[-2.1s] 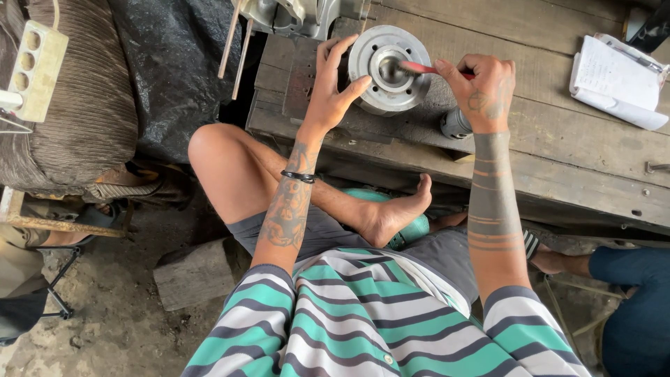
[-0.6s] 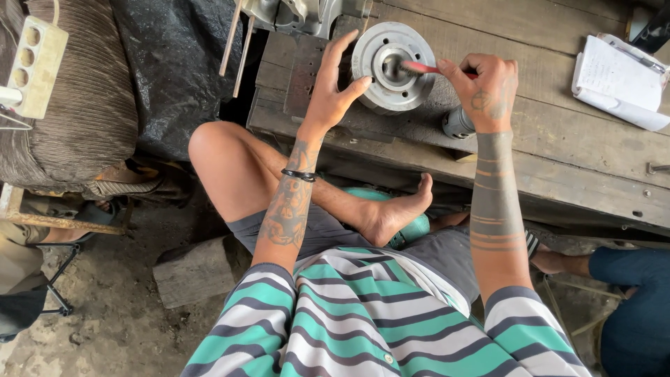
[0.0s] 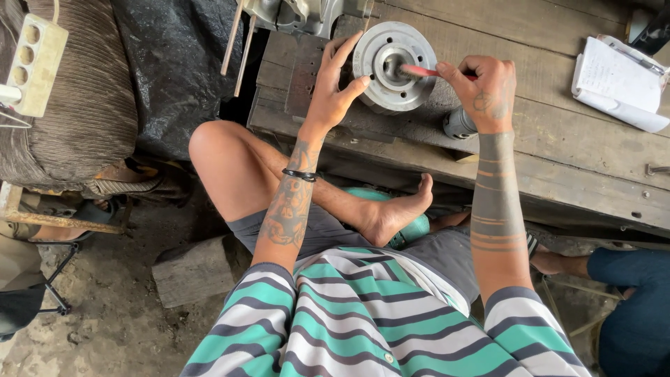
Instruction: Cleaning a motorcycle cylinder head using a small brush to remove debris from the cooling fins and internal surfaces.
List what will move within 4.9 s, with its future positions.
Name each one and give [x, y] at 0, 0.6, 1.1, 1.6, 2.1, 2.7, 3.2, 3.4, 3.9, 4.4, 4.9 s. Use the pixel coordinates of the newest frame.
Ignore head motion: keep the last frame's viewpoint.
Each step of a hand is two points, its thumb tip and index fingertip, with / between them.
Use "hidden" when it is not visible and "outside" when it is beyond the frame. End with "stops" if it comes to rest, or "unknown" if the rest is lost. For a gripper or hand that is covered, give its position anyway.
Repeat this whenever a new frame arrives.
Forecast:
left hand: [368, 76]/[360, 33] [362, 71]/[359, 33] [370, 77]/[363, 34] [365, 73]/[361, 36] [369, 75]/[363, 32] [376, 78]/[373, 45] [374, 77]/[363, 37] stops

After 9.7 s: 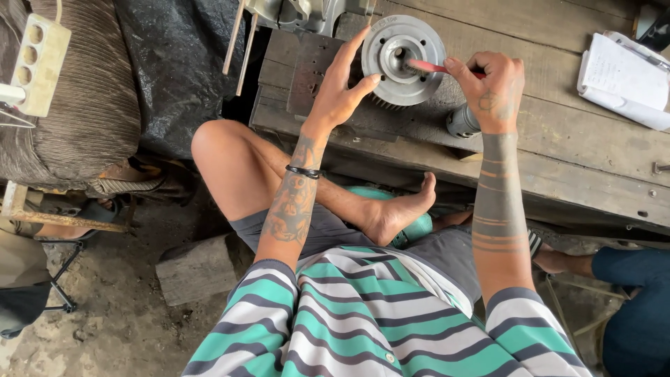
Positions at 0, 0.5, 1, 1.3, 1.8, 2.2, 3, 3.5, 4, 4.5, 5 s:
silver finned cylinder head: [403, 61] [406, 56] [408, 72] [406, 89] [411, 96] stops
left hand: [379, 75]/[368, 27] [383, 62]/[374, 20] [382, 76]/[375, 32] [377, 80]/[380, 44] [384, 83]/[390, 57] [390, 101]/[378, 51] [392, 106]/[380, 54] [391, 108]/[380, 53] [389, 106]/[379, 53] [390, 105]/[382, 55] [389, 106]/[378, 59]

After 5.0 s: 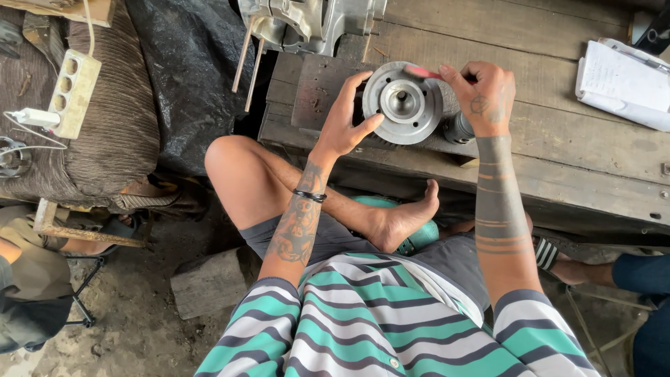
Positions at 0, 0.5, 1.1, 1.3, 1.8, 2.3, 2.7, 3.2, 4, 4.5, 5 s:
left hand: [382, 114]/[371, 73] [377, 115]/[372, 73] [375, 112]/[372, 72] stops

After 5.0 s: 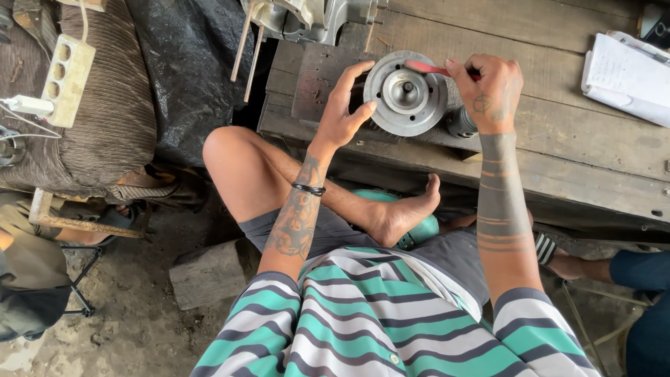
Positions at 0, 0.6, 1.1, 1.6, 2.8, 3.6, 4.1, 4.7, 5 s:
small red-handled brush: [439, 70] [447, 61] [448, 59] [441, 68] [453, 57] [453, 57] [445, 68] [446, 66] [450, 60]
right hand: [449, 59]/[466, 90] [457, 53]/[475, 85] [461, 50]/[480, 85] [453, 58]/[467, 84] [466, 49]/[481, 82] [466, 48]/[483, 82] [455, 56]/[474, 87] [455, 55]/[475, 88] [462, 50]/[478, 83]

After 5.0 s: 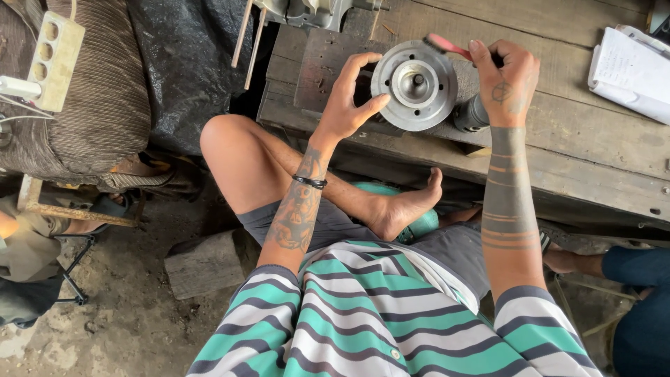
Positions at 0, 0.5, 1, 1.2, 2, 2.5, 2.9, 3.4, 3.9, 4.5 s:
right hand: [473, 40]/[488, 76] [470, 43]/[484, 76] [469, 42]/[482, 76] [465, 45]/[481, 78] [464, 46]/[480, 60] [465, 47]/[480, 63] [464, 48]/[477, 66] [469, 45]/[482, 64] [474, 43]/[486, 62] [467, 48]/[479, 63]

